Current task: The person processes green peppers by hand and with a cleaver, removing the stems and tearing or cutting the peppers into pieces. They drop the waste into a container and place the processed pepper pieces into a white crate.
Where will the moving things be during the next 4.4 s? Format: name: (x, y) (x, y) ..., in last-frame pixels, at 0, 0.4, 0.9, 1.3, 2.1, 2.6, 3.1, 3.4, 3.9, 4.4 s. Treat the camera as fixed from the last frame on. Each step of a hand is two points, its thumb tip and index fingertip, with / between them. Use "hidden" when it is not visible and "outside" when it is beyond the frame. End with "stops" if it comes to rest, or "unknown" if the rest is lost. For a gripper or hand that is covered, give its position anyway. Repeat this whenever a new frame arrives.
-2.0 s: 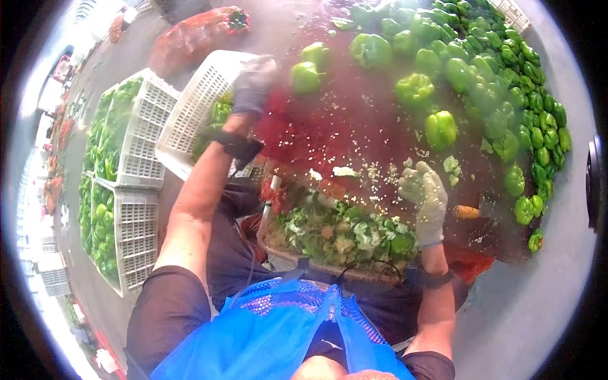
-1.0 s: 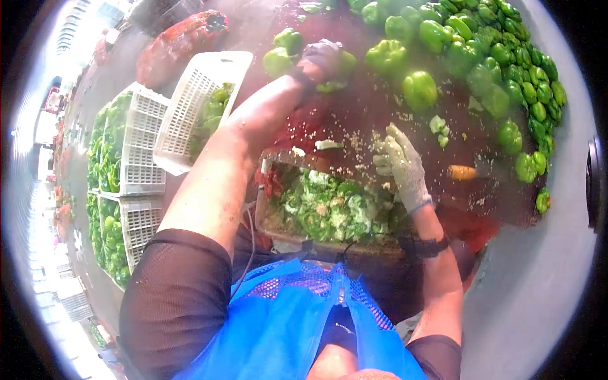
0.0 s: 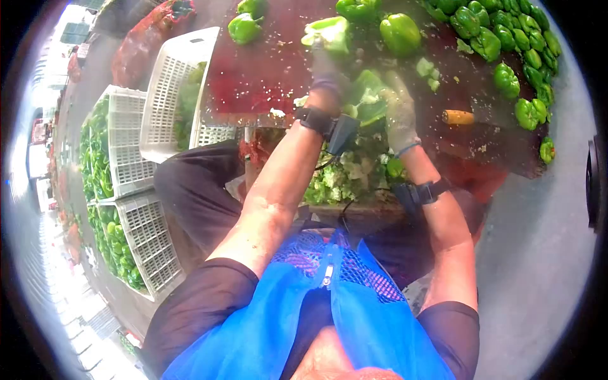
green bell pepper: (369, 98) (374, 97) (373, 95) (363, 102) (374, 84) (366, 87) (352, 72) (132, 89) hidden hidden
green pepper half: (328, 34) (315, 17) (315, 17) (315, 17) (315, 17) (315, 17) (315, 17) (315, 17) (320, 10) (334, 53)
left hand: (317, 37)/(343, 39) (369, 99)/(367, 89) (367, 96)/(360, 86) (322, 68)/(329, 64) (376, 101)/(351, 90) (376, 114)/(384, 117) (332, 153)/(328, 149) (336, 157)/(344, 141) (299, 15)/outside (323, 63)/(314, 25)
right hand: (383, 89)/(389, 73) (380, 87)/(380, 73) (371, 103)/(371, 99) (378, 105)/(372, 96) (392, 96)/(397, 75) (394, 93)/(389, 72) (381, 58)/(378, 37) (157, 69)/(157, 55) (307, 9)/(336, 2) (326, 42)/(334, 29)

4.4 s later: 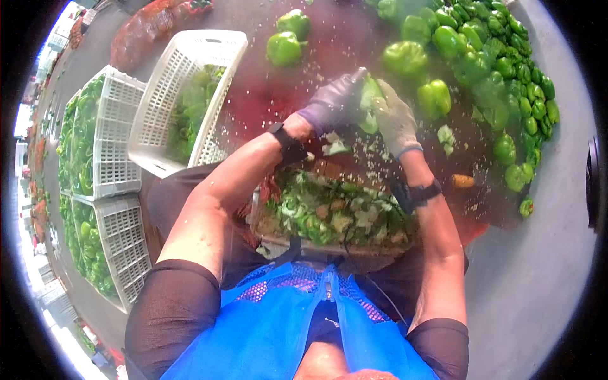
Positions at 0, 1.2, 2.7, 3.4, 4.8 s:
green pepper half: (370, 103) (378, 130) (378, 118) (375, 125) (363, 132)
small green pepper piece: hidden hidden hidden (364, 95) (337, 44)
left hand: (361, 112)/(362, 70) (369, 126)/(372, 113) (372, 119)/(363, 112) (365, 93)/(365, 94) (367, 79)/(377, 89)
right hand: (376, 96)/(381, 81) (374, 103)/(376, 95) (379, 114)/(378, 117) (392, 120)/(391, 113) (381, 141)/(394, 121)

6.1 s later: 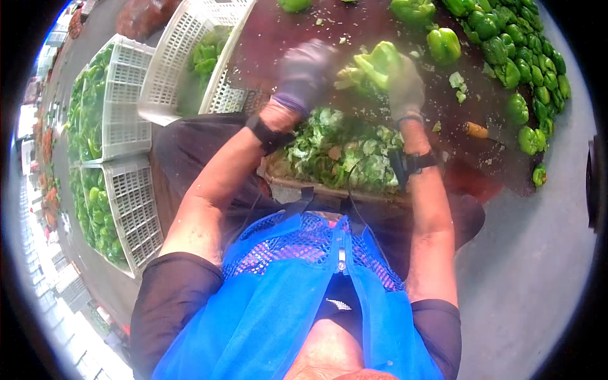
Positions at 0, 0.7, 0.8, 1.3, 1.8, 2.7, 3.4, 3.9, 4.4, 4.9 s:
green pepper half: (374, 68) (417, 53) (378, 53) (169, 36) hidden hidden hidden hidden hidden hidden
small green pepper piece: outside outside outside outside outside (358, 43) hidden hidden hidden hidden
lobed green bell pepper: (412, 9) (412, 9) (412, 9) (412, 9) (412, 9) (412, 9) (417, 5) (404, 32) (391, 54) (361, 26)
left hand: (322, 61)/(324, 52) (357, 51)/(367, 49) (364, 57)/(373, 54) (163, 62)/(176, 57) (343, 0)/outside (342, 27)/(348, 26) (429, 11)/outside (412, 41)/(392, 8) (372, 49)/(370, 30) (405, 62)/(407, 52)
right hand: (395, 64)/(398, 57) (410, 54)/(399, 52) (390, 53)/(391, 54) (202, 23)/(204, 17) (381, 36)/(390, 32) (378, 32)/(358, 36) (372, 127)/(370, 112) (424, 77)/(433, 66) (417, 61)/(410, 59) (412, 61)/(406, 60)

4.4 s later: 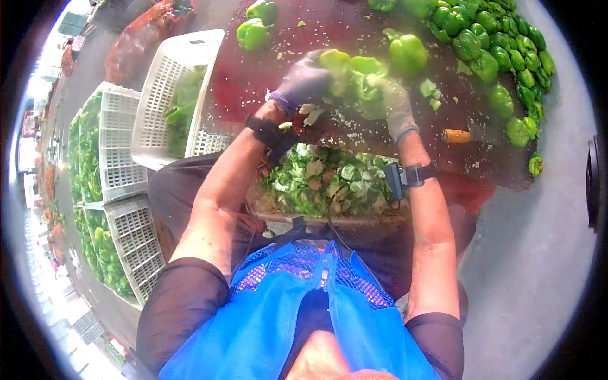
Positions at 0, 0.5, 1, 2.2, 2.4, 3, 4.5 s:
lobed green bell pepper: (353, 76) (317, 54) (317, 54) (325, 48) (324, 42) (330, 56) (320, 59)
green pepper half: hidden (374, 78) (374, 85) (364, 55) (369, 51) stops
left hand: (331, 75)/(329, 55) (367, 82)/(368, 71) (369, 74)/(369, 69) (315, 54)/(310, 32) (320, 34)/(322, 29) (317, 58)/(316, 45) (314, 55)/(317, 27)
right hand: (378, 78)/(373, 77) (375, 79)/(370, 79) (378, 75)/(372, 78) (372, 60)/(386, 44) (336, 46)/(333, 26) (314, 43)/(313, 49) (317, 34)/(324, 42)

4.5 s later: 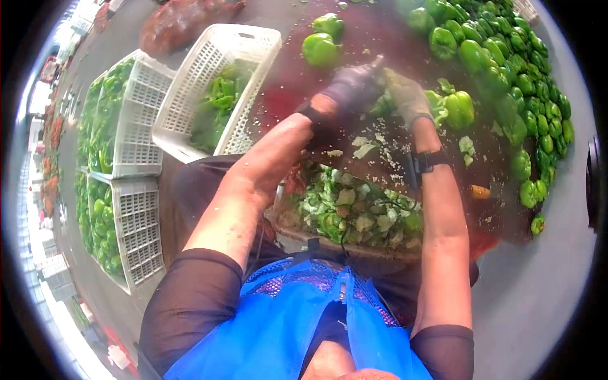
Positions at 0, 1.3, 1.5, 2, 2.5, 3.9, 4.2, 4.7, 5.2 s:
lobed green bell pepper: (382, 95) (368, 92) (370, 92) (368, 94) (369, 96) (362, 115) (370, 114) (369, 111) (367, 101)
left hand: (377, 89)/(386, 62) (364, 84)/(367, 73) (369, 83)/(369, 73) (374, 85)/(366, 73) (370, 93)/(376, 80) (346, 101)/(344, 89) (351, 126)/(358, 121) (346, 124)/(350, 122) (370, 122)/(357, 117)
right hand: (387, 71)/(387, 78) (380, 80)/(381, 72) (381, 77)/(374, 71) (376, 70)/(377, 66) (381, 80)/(381, 71) (382, 108)/(383, 90) (376, 108)/(389, 89) (372, 111)/(385, 104) (370, 100)/(374, 109)

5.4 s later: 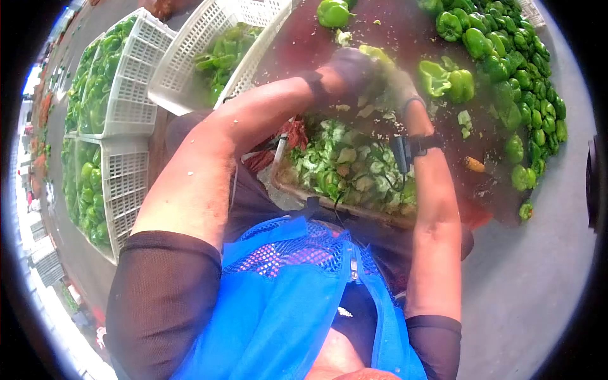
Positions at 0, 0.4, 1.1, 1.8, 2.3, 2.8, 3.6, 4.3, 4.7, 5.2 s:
lobed green bell pepper: (376, 63) (368, 74) (373, 75) (380, 64) (485, 39) (416, 69) hidden hidden hidden hidden
green pepper half: (433, 79) (433, 79) (433, 79) (433, 79) (433, 79) (433, 79) (433, 79) outside hidden hidden
smooth green bell pepper: (461, 86) (461, 86) (461, 86) (461, 86) (461, 86) (461, 86) (461, 86) (461, 86) (465, 85) (452, 109)
left hand: (385, 73)/(370, 69) (334, 59)/(332, 55) (359, 75)/(353, 71) (365, 79)/(376, 60) (451, 36)/(454, 8) (397, 48)/(413, 63) (421, 78)/(435, 73) outside (468, 103)/(466, 62) (456, 113)/(451, 96)
right hand: (382, 63)/(379, 74) (380, 74)/(382, 74) (384, 70)/(383, 77) (396, 73)/(407, 56) (504, 44)/(521, 24) (442, 72)/(433, 65) (455, 124)/(446, 116) (471, 126)/(466, 119) (480, 128)/(485, 120) (469, 118)/(479, 113)

